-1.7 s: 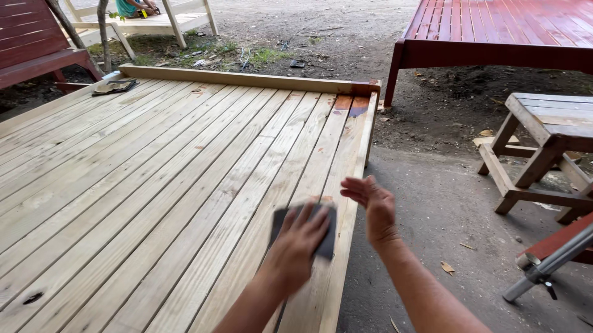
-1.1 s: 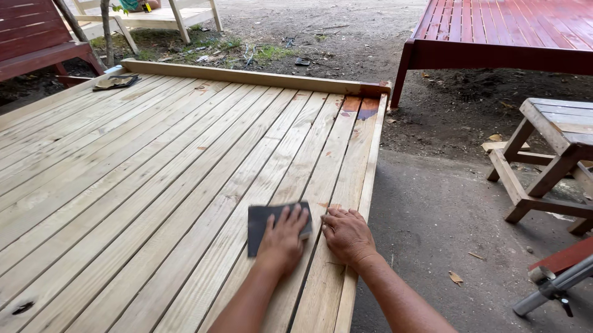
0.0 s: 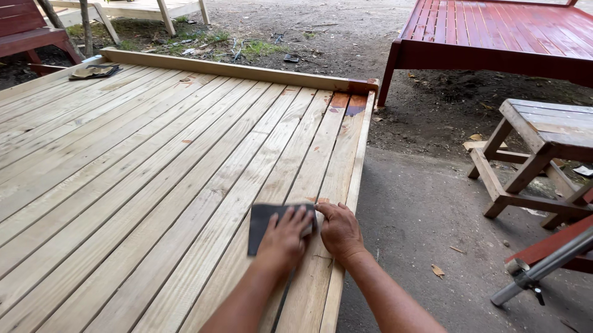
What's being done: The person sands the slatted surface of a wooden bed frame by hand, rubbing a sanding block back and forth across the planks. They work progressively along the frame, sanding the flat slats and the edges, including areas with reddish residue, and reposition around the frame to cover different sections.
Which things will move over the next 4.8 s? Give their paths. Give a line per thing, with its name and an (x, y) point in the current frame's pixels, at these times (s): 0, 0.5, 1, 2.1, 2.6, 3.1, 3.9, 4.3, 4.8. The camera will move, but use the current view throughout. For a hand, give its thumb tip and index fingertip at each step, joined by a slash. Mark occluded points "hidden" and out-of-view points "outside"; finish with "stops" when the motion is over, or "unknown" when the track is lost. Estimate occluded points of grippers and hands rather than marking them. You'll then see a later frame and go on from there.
dark gray sandpaper sheet: (282, 228) (268, 272) (266, 323) (299, 229) (259, 225) (262, 258) (257, 214) (279, 287) (286, 247)
left hand: (302, 243)/(309, 214) (297, 282)/(303, 251) outside/(306, 314) (323, 244)/(327, 219) (284, 232)/(282, 210) (286, 263)/(288, 237) (286, 215)/(286, 196) (301, 306)/(312, 275) (302, 264)/(313, 237)
right hand: (328, 216)/(314, 206) (330, 214)/(315, 208) (330, 211)/(317, 206) (338, 208)/(327, 196) (331, 212)/(320, 205) (321, 223)/(312, 214) (323, 222)/(313, 214) (331, 205)/(326, 193) (331, 205)/(328, 192)

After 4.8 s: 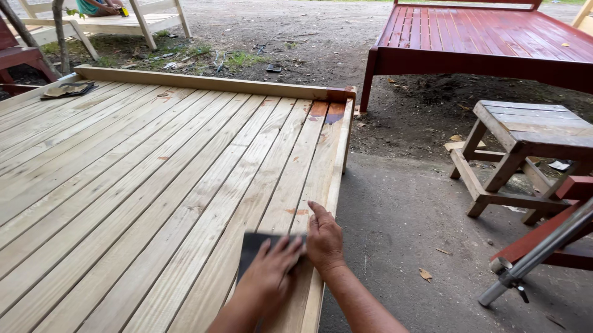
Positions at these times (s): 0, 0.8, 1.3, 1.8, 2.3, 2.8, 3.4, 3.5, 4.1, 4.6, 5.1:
dark gray sandpaper sheet: (271, 260) (265, 311) (287, 242) (285, 260) (261, 317) (273, 259) (292, 222) (289, 232) (271, 217) (277, 210) (257, 250)
left hand: (288, 277)/(299, 248) outside/(303, 301) (311, 255)/(318, 232) (304, 278)/(313, 247) (289, 332)/(301, 299) (286, 277)/(299, 247) (320, 236)/(323, 211) (316, 245)/(322, 217) (294, 225)/(296, 200) (300, 219)/(302, 196) (283, 253)/(282, 225)
right hand: (314, 214)/(311, 202) (316, 208)/(310, 203) (320, 205)/(303, 201) (324, 204)/(304, 198) (326, 207)/(306, 198) (316, 207)/(301, 203) (318, 210)/(311, 195) (312, 215)/(311, 197) (304, 215)/(311, 198) (299, 218)/(306, 200) (295, 203)/(302, 188)

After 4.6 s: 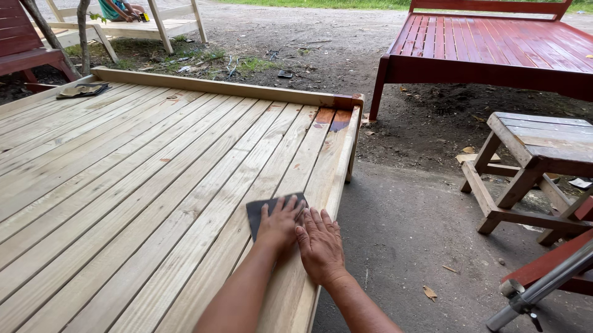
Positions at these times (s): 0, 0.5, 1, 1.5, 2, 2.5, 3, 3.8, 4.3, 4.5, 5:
dark gray sandpaper sheet: (277, 217) (254, 258) (247, 258) (247, 243) (241, 205) (234, 220) (225, 264) (236, 251) (235, 244) (225, 225) (231, 221)
left hand: (301, 228)/(303, 204) (281, 262)/(281, 233) (279, 249)/(272, 229) (276, 236)/(270, 218) (268, 198)/(263, 183) (260, 219)/(257, 201) (256, 253)/(253, 235) (260, 239)/(260, 222) (258, 237)/(258, 222) (253, 222)/(251, 208) (258, 218)/(257, 204)
right hand: (298, 227)/(308, 208) (295, 211)/(304, 195) (289, 199)/(291, 189) (288, 202)/(285, 195) (291, 201)/(295, 192) (306, 195)/(309, 188) (308, 197)/(315, 183) (303, 195)/(318, 181) (304, 197)/(318, 183) (304, 196)/(317, 183) (303, 194)/(312, 184)

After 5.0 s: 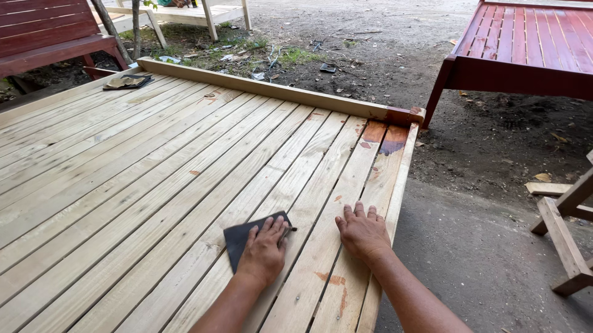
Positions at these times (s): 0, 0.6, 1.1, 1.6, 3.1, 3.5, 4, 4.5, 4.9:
dark gray sandpaper sheet: (258, 240) (276, 275) (334, 251) (337, 240) (340, 284) (336, 288) outside outside (310, 296)
left hand: (287, 241)/(287, 224) (302, 280)/(307, 259) (351, 276)/(362, 249) (361, 254)/(365, 234) (377, 306)/(371, 258) (357, 285)/(356, 265) outside/(342, 311) outside/(322, 302) (333, 301)/(329, 264)
right hand: (338, 218)/(349, 205) (360, 195)/(357, 195) (382, 190)/(368, 187) (391, 192)/(371, 186) (394, 196)/(360, 202) (380, 197)/(351, 206) (358, 201)/(335, 218) (340, 201)/(321, 220) (337, 209)/(315, 233)

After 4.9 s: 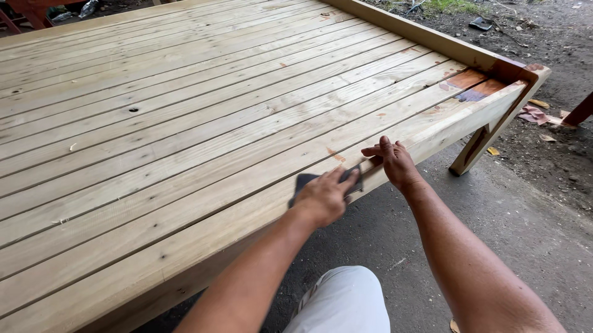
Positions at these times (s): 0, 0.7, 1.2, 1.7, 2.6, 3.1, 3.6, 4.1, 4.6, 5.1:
dark gray sandpaper sheet: (325, 188) (283, 212) (330, 187) (290, 209) (149, 278) (162, 267) (164, 267) (214, 252) (325, 195) (278, 200)
left hand: (340, 199)/(353, 175) (293, 221)/(319, 194) (337, 197)/(358, 169) (295, 217)/(313, 186) (173, 273)/(196, 234) (197, 260)/(203, 222) (194, 263)/(198, 228) (242, 244)/(239, 218) (344, 189)/(341, 179) (301, 196)/(299, 197)
right hand: (378, 128)/(354, 148) (384, 122)/(361, 146) (384, 122)/(362, 148) (332, 146)/(333, 173) (303, 160)/(314, 173) (306, 158)/(319, 174) (295, 162)/(307, 182) (286, 166)/(297, 190) (374, 120)/(360, 134) (387, 120)/(361, 132)

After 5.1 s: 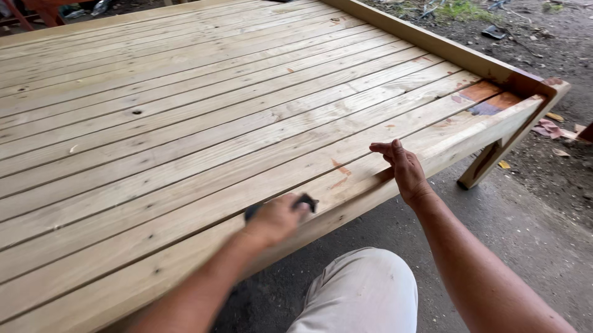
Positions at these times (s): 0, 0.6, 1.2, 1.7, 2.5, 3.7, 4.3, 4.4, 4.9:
dark gray sandpaper sheet: (280, 209) (365, 140) (399, 131) (333, 183) (353, 171) (326, 169) (335, 161) (360, 147) (316, 189)
left hand: (304, 207)/(302, 207) (361, 148)/(369, 139) (415, 152)/(433, 133) (342, 209)/(365, 191) (354, 203)/(382, 186) (333, 195)/(354, 178) (351, 185)/(368, 164) (377, 167)/(391, 150) (324, 209)/(348, 198)
right hand: (396, 132)/(368, 142) (420, 153)/(418, 147) (426, 155)/(434, 139) (420, 153)/(424, 143) (385, 190)/(395, 171) (373, 202)/(389, 199) (363, 199)/(384, 195) (364, 197)/(384, 193) (363, 193)/(384, 194)

